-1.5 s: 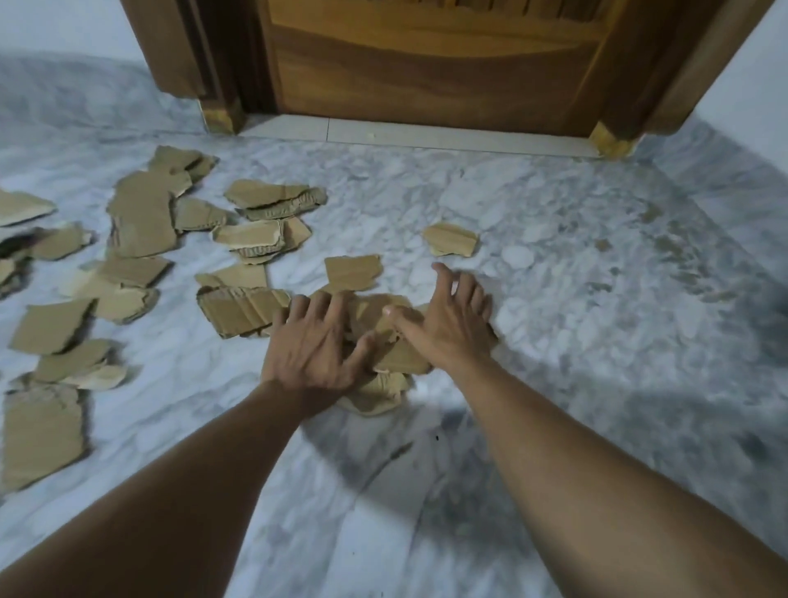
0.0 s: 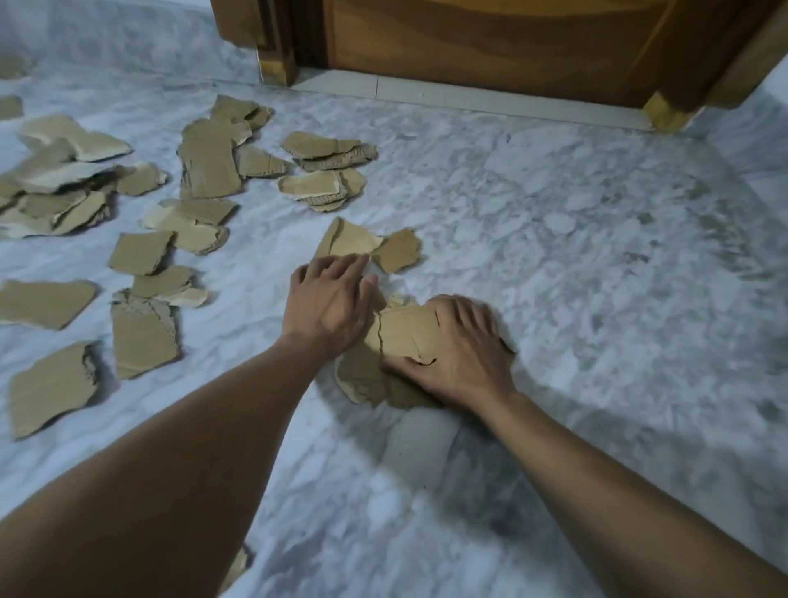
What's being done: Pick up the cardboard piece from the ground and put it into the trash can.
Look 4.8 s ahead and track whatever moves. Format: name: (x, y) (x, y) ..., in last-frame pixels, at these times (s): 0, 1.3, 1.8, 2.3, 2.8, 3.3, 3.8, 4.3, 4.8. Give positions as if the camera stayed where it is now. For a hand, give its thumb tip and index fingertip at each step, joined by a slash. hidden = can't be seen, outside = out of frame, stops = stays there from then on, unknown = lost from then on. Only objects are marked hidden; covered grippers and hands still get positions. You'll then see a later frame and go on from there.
black mesh trash can: hidden hidden hidden outside outside outside outside outside (560, 227)
small bunch of torn cardboard pieces: (348, 290) (367, 355) (399, 377) (542, 425) hidden hidden hidden hidden hidden
small bunch of torn cardboard pieces: (419, 343) (436, 297) (491, 370) (716, 478) hidden hidden hidden hidden hidden
left hand: (368, 272)/(362, 250) (404, 321)/(349, 288) (437, 390)/(380, 331) (610, 461)/(550, 373) unknown
right hand: (385, 357)/(431, 307) (405, 292)/(456, 262) (473, 354)/(517, 342) (732, 452)/(773, 453) unknown

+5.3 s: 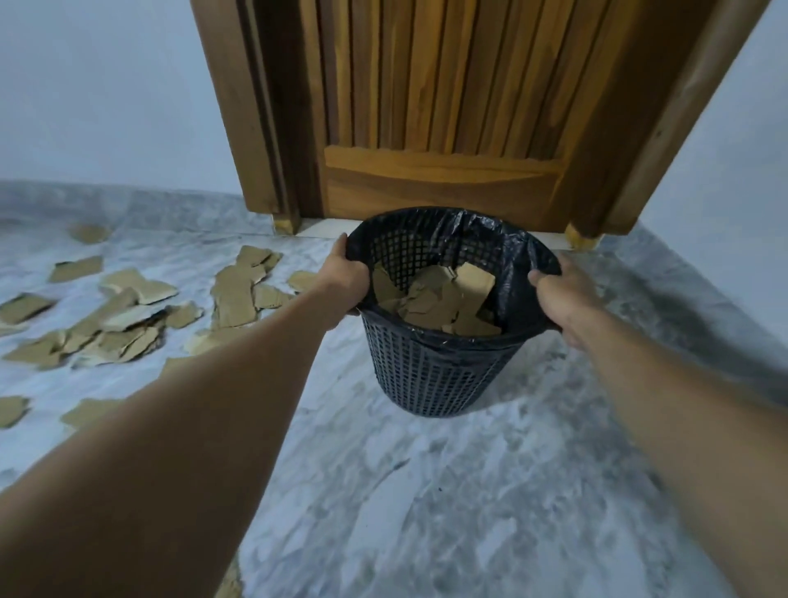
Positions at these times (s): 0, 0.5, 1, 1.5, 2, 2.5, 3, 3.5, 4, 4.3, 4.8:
bunch of brown cardboard scraps: outside outside outside (135, 594) (130, 479) (169, 399) (173, 388) (184, 382) (168, 404) (185, 409) (177, 421)
left hand: (351, 275)/(342, 232) (348, 265)/(324, 249) (101, 500)/(87, 472) (88, 586)/(60, 545) (48, 493)/(57, 459) (144, 406)/(130, 394) (144, 401)/(113, 397) (133, 382)/(54, 394) (132, 380)/(87, 384) (118, 402)/(106, 397) (103, 389)/(122, 388)
right hand: (532, 265)/(552, 252) (492, 247)/(511, 234) (237, 394)/(263, 327) outside/(149, 556) (134, 484)/(165, 445) (166, 359)/(171, 348) (175, 340)/(200, 312) (204, 314)/(253, 293) (145, 364)/(170, 327) (187, 356)/(230, 345) (153, 368)/(182, 368)

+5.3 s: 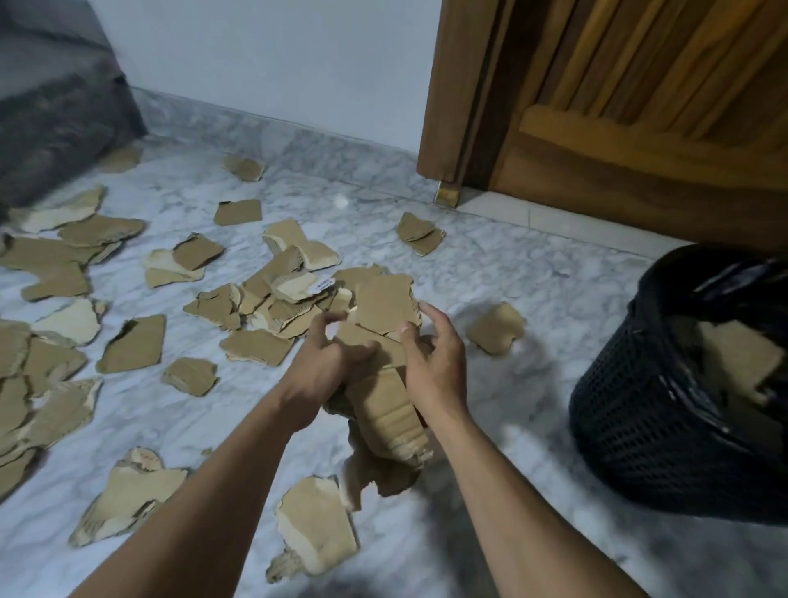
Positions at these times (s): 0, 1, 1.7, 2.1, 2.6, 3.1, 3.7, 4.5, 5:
bunch of brown cardboard scraps: (382, 370) (758, 385) stops
bunch of cardboard scraps with white label: (302, 302) (302, 302) (302, 302) (308, 302) (302, 304) (330, 323) (311, 362) (358, 340) outside
left hand: (376, 345)/(356, 315) outside (411, 284)/(386, 248) (394, 331)/(384, 301) (353, 291)/(319, 261) (321, 307)/(307, 283) (280, 352)/(256, 356) (332, 316)/(326, 299) outside/(738, 188)
right hand: (405, 323)/(414, 304) outside (510, 241)/(533, 211) (455, 303)/(478, 289) (390, 229)/(409, 218) (334, 289)/(348, 278) (302, 340)/(332, 310) (354, 315)/(362, 271) outside

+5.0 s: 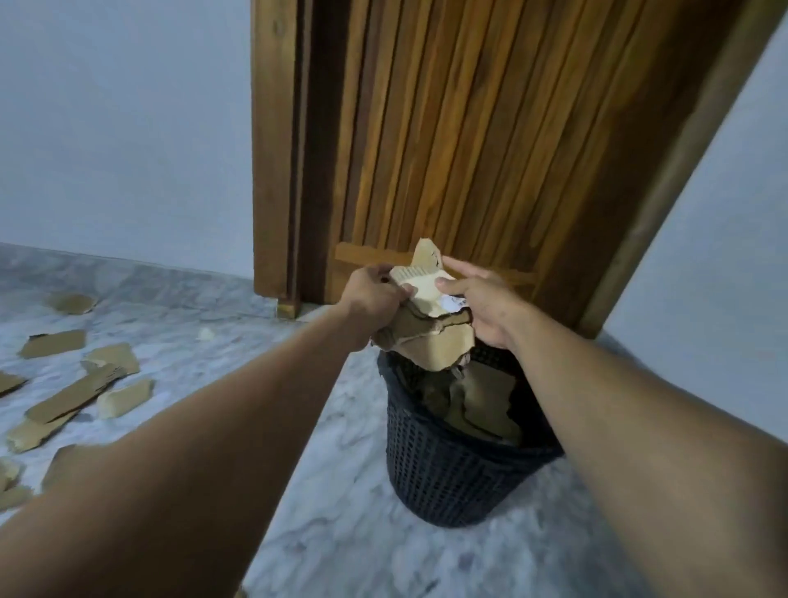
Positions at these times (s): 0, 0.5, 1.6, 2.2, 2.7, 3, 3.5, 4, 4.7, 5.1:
black mesh trash can: (465, 432) (465, 432) (465, 432) (465, 432) (465, 432) (465, 432) (465, 432) (465, 432) (465, 432) (458, 417)
bunch of cardboard scraps with white label: (427, 311) (472, 405) hidden hidden hidden hidden hidden hidden hidden hidden
bunch of torn cardboard pieces: hidden hidden outside outside outside outside outside (173, 341) (504, 400) (504, 400)
left hand: (410, 286)/(394, 271) (427, 314)/(424, 309) outside outside outside outside outside (169, 328)/(140, 302) (455, 352)/(431, 320) (380, 366)/(379, 331)
right hand: (432, 289)/(433, 263) (474, 325)/(473, 327) (46, 519)/(110, 457) outside outside outside outside (202, 303)/(220, 275) (511, 331)/(529, 318) (556, 392)/(547, 366)

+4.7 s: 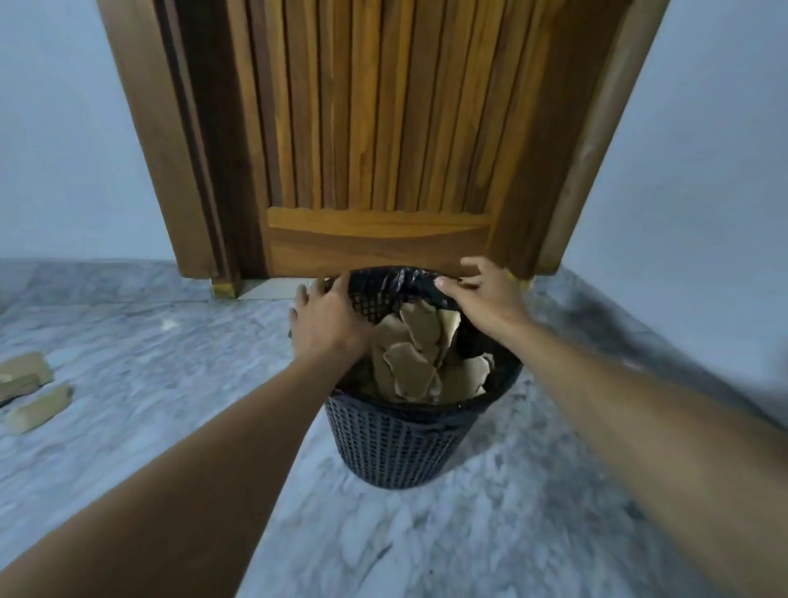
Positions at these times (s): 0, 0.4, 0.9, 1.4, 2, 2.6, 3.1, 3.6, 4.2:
black mesh trash can: (412, 382) (396, 378) (211, 358) (135, 377) (225, 399) stops
left hand: (371, 309)/(347, 277) (293, 337)/(294, 298) (29, 352)/(61, 316) outside outside outside outside outside outside
right hand: (435, 277)/(459, 260) (492, 336)/(484, 310) (306, 297)/(307, 271) (185, 312)/(214, 288) outside outside outside outside outside

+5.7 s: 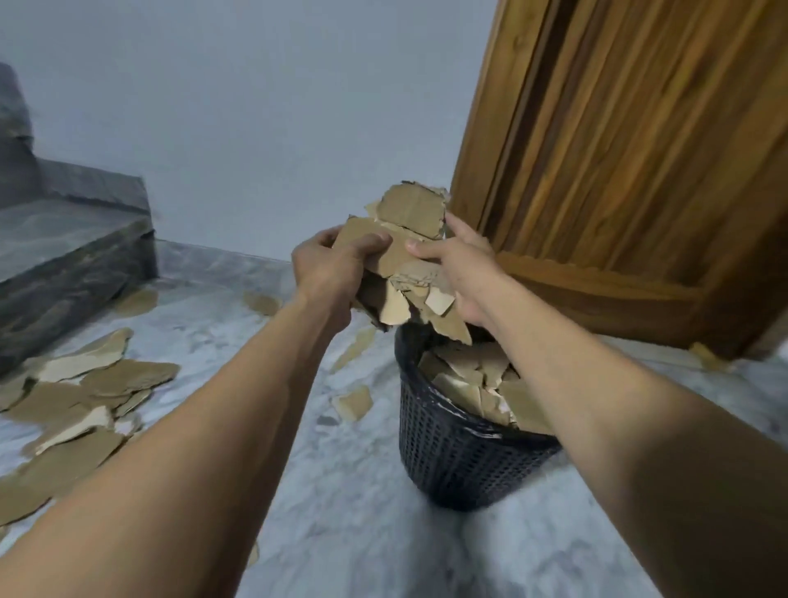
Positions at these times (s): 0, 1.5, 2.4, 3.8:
bundle of large cardboard scraps: (68, 438) (91, 444) (122, 424) (97, 470)
left hand: (388, 237)/(361, 235) (232, 436)/(192, 384) (195, 379)/(155, 369) (43, 441)/outside
right hand: (395, 249)/(429, 213) (283, 370)/(322, 348) (216, 332)/(231, 332) (58, 444)/(119, 425)

